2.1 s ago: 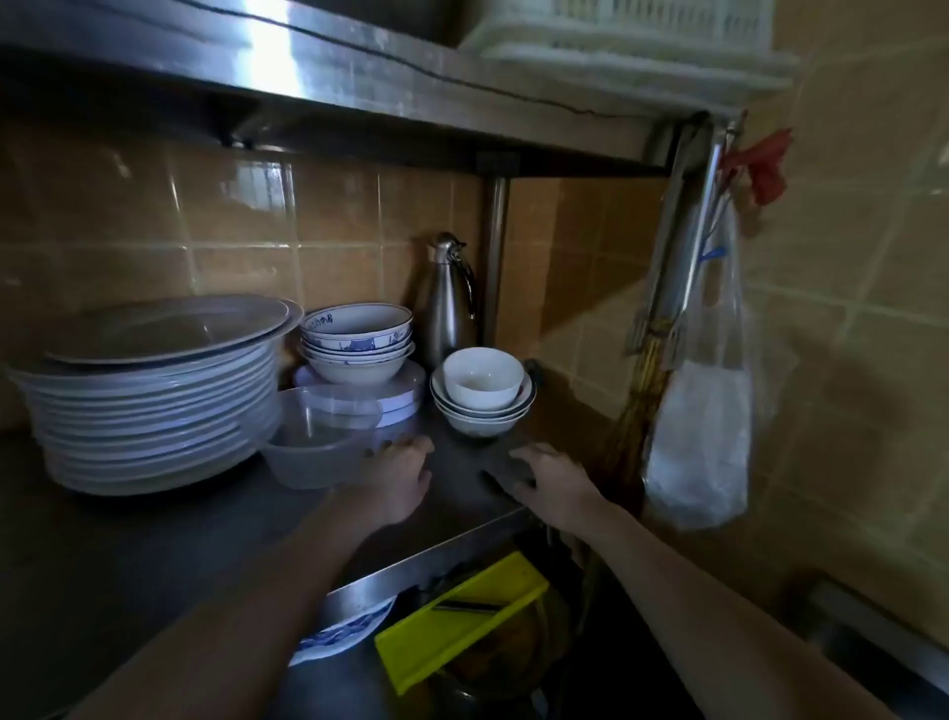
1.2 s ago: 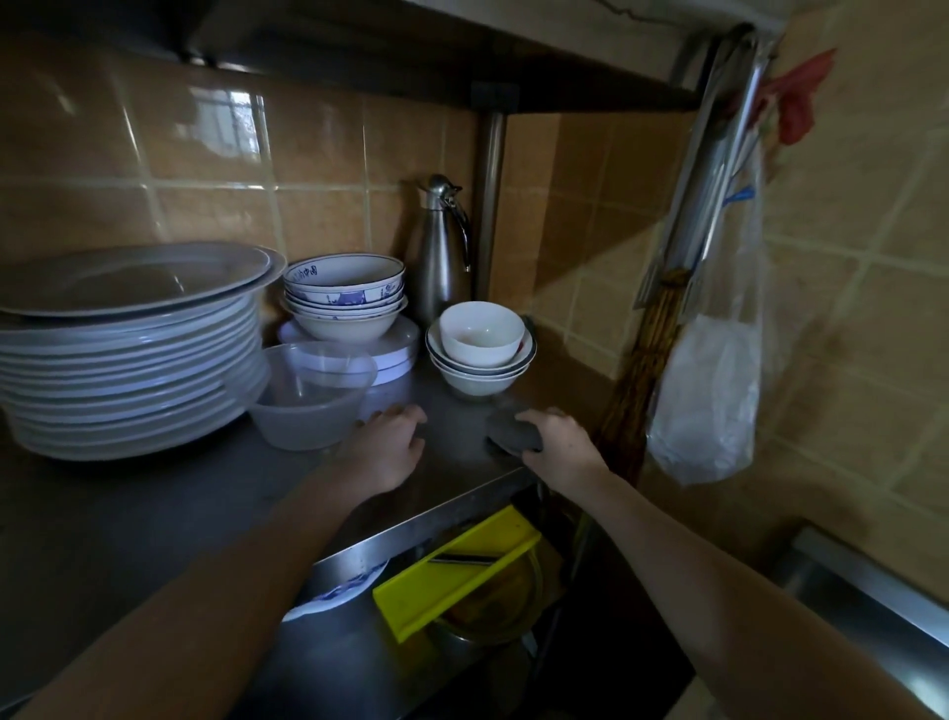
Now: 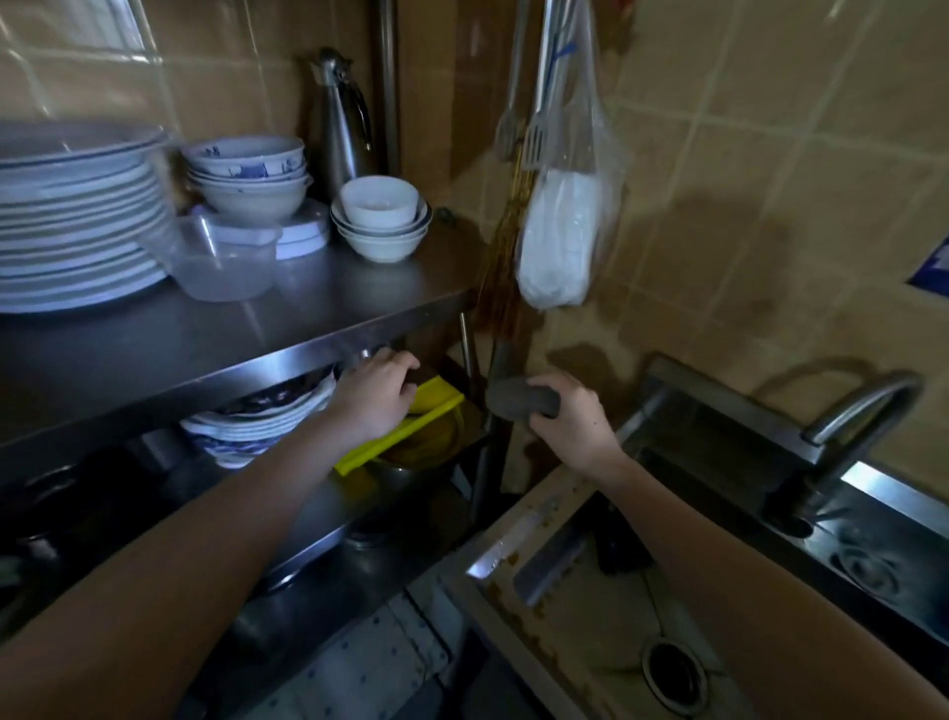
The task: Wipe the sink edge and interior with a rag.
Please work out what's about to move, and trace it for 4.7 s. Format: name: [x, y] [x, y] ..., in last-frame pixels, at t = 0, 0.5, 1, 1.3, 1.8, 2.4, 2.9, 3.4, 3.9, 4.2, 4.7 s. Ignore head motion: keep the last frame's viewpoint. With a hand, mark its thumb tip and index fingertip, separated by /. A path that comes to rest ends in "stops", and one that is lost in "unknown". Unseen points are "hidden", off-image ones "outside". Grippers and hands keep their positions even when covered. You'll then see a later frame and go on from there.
dark gray rag: [522, 399] [525, 498] [521, 553] [505, 569] [493, 567] [519, 528] [495, 570] [517, 539] [476, 575] [487, 559] [499, 568]
left hand: [412, 380]/[414, 361] [436, 484]/[438, 464] [461, 563]/[451, 535] [466, 588]/[451, 556] [428, 579]/[413, 556] [445, 571]/[432, 548] [453, 570]/[446, 560] [453, 570]/[445, 560] [428, 561]/[435, 559] [422, 572]/[425, 566] [446, 572]/[442, 563]
right hand: [534, 414]/[526, 380] [535, 512]/[528, 482] [534, 578]/[528, 543] [518, 596]/[512, 562] [498, 601]/[486, 567] [527, 546]/[517, 514] [506, 601]/[491, 569] [525, 563]/[514, 533] [475, 599]/[471, 568] [489, 579]/[486, 549] [503, 594]/[496, 564]

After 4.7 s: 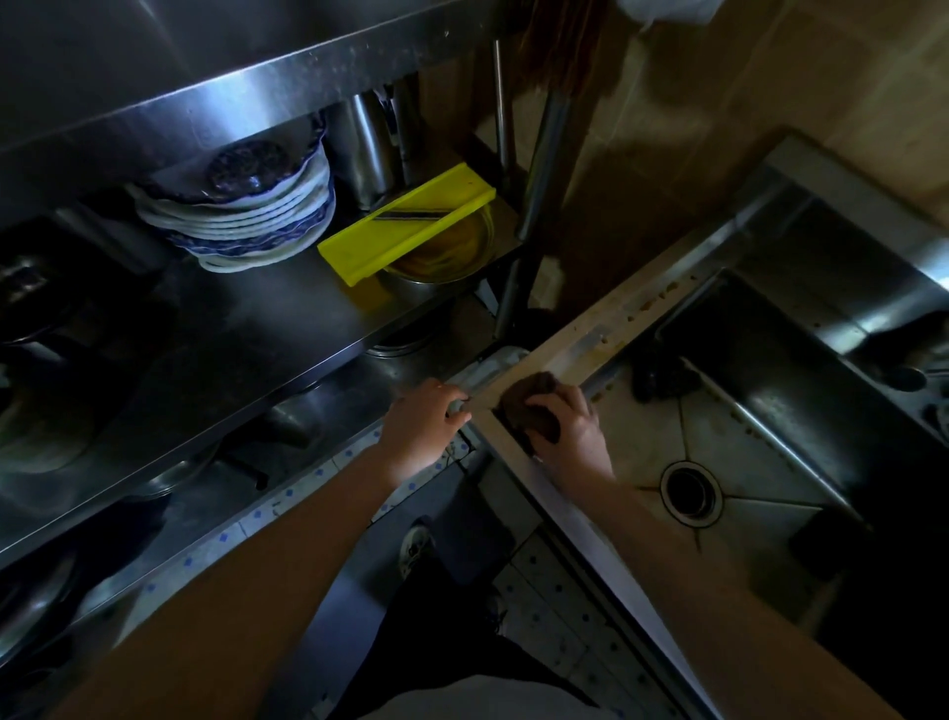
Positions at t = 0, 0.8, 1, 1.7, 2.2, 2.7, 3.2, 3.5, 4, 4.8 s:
dark gray rag: [531, 405] [575, 360] [567, 370] [599, 343] [641, 300] [647, 303] [694, 259] [679, 274] [706, 249] [713, 234]
left hand: [469, 408]/[465, 396] [484, 377]/[483, 359] [503, 369]/[502, 343] [526, 356]/[533, 324] [538, 357]/[552, 328] [572, 334]/[586, 309] [575, 336]/[591, 313] [597, 315]/[612, 290] [617, 297]/[630, 273] [636, 281]/[646, 266]
right hand: [533, 432]/[528, 401] [572, 381]/[576, 353] [563, 396]/[566, 364] [593, 360]/[599, 333] [636, 310]/[643, 287] [642, 316]/[648, 291] [692, 270]/[698, 246] [673, 290]/[677, 263] [704, 261]/[707, 237] [709, 238]/[713, 218]

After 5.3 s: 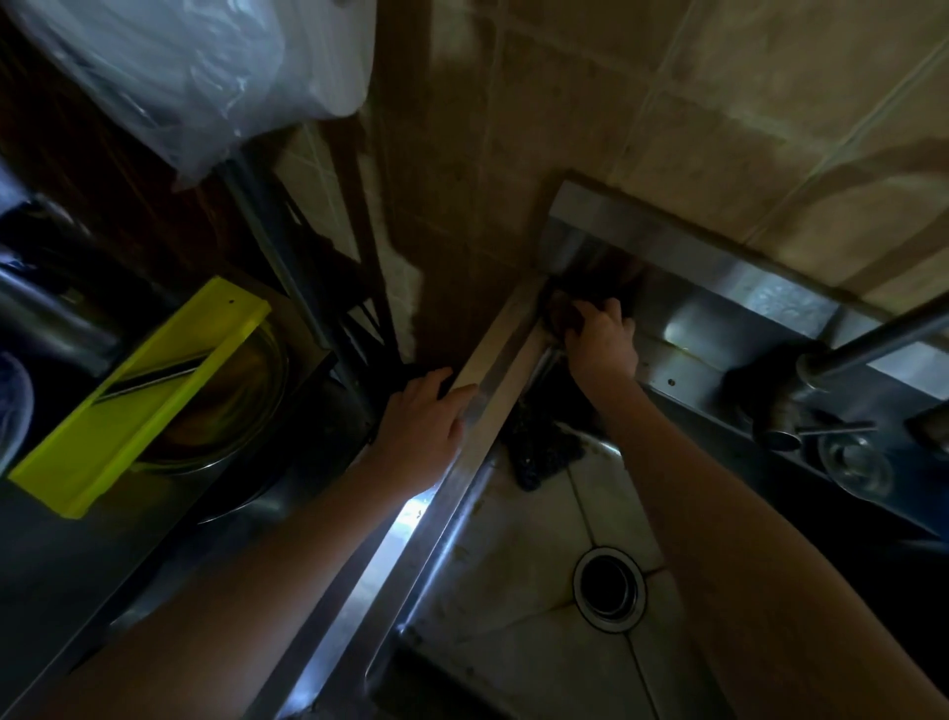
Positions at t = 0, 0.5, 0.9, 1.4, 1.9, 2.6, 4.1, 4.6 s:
dark gray rag: [571, 312] [655, 363] [549, 328] [628, 352] [685, 400] [674, 371] [671, 384] [611, 339]
left hand: [458, 416]/[473, 380] [492, 412]/[507, 366] [486, 414]/[498, 386] [486, 414]/[494, 397] [489, 414]/[503, 383] stops
right hand: [575, 326]/[576, 299] [659, 374]/[667, 346] [558, 338]/[553, 310] [628, 364]/[637, 336] [680, 435]/[691, 395] [678, 382]/[685, 358] [676, 396]/[682, 378] [603, 344]/[606, 329]

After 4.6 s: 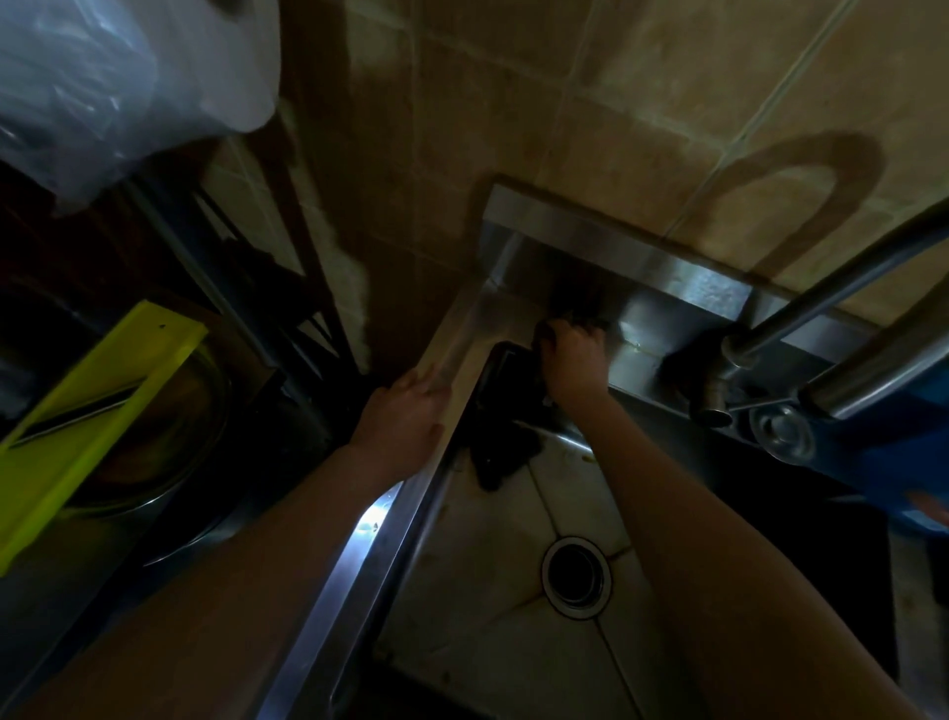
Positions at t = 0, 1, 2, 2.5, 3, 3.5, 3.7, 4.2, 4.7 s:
dark gray rag: [555, 336] [629, 393] [464, 624] outside outside outside outside outside outside
left hand: [437, 422]/[450, 387] [423, 460]/[431, 442] [293, 660]/[319, 589] [249, 707]/[286, 634] [242, 709]/[280, 640] outside/[342, 677] outside/[344, 679] outside/[393, 692] outside
right hand: [548, 340]/[550, 326] [636, 414]/[631, 387] [470, 658]/[466, 581] outside/[321, 704] outside outside outside outside outside

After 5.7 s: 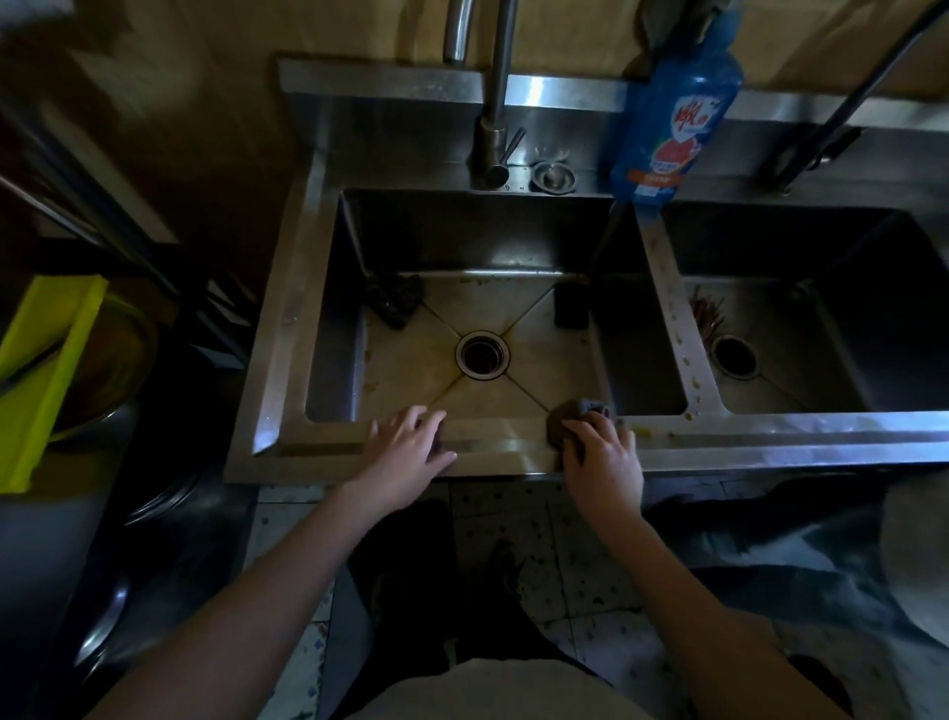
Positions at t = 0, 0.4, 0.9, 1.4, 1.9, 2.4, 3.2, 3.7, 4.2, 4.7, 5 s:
dark gray rag: [574, 423] [612, 422] [617, 421] [678, 419] [700, 418] [694, 369] [674, 324] [667, 289] [669, 297] [651, 244] [660, 279]
left hand: [457, 446]/[444, 406] [510, 442]/[503, 407] [519, 438]/[511, 406] [557, 424]/[547, 393] [590, 423]/[581, 392] [596, 435]/[584, 415] [617, 418]/[586, 388] [626, 422]/[600, 415] [609, 413]/[604, 421] [603, 412]/[595, 406] [619, 390]/[605, 378]
right hand: [569, 446]/[568, 421] [612, 448]/[608, 421] [612, 443]/[608, 422] [686, 447]/[681, 425] [715, 446]/[699, 422] [703, 389]/[688, 369] [685, 336]/[669, 319] [683, 303]/[665, 285] [686, 310]/[666, 294] [665, 250]/[644, 240] [676, 290]/[656, 277]

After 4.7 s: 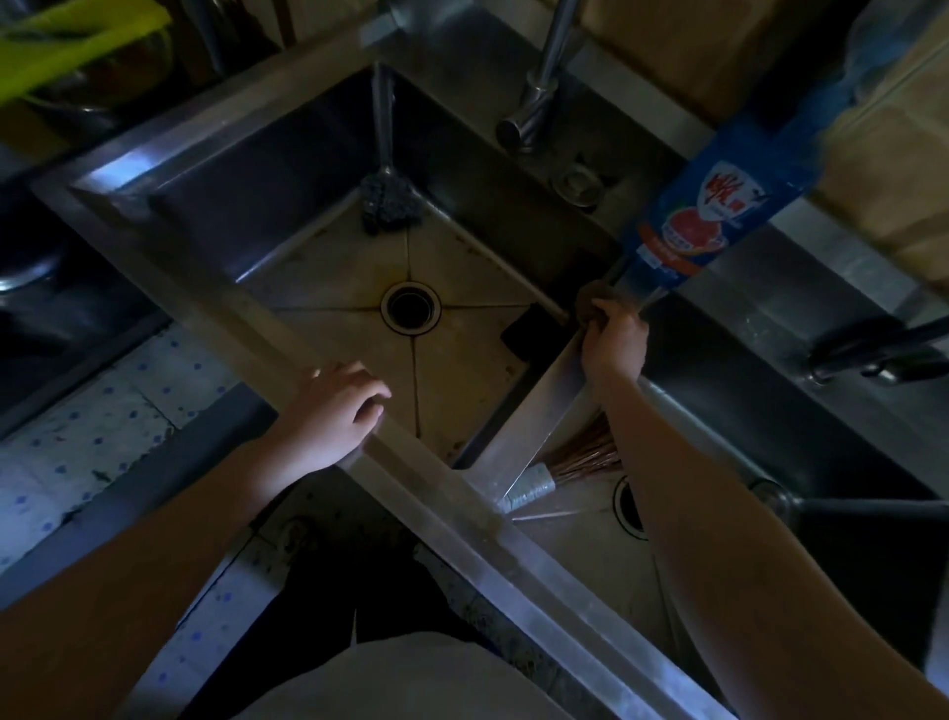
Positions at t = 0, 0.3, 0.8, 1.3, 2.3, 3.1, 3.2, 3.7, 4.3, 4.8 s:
dark gray rag: [596, 304] [565, 339] [590, 303] [582, 313] [523, 359] [341, 313] [308, 292] [191, 226] [199, 165] [299, 109]
left hand: [380, 401]/[386, 394] [413, 395]/[420, 379] [430, 351]/[438, 337] [397, 346]/[407, 330] [329, 355]/[334, 351] [189, 260]/[203, 248] [163, 247]/[179, 234] [87, 202]/[103, 180] [149, 141]/[166, 117] [199, 121]/[213, 99]
right hand: [603, 321]/[596, 298] [569, 361]/[565, 335] [597, 321]/[587, 299] [586, 334]/[580, 308] [531, 383]/[520, 359] [350, 345]/[345, 309] [318, 324]/[313, 289] [204, 254]/[196, 220] [198, 181]/[201, 155] [292, 124]/[304, 104]

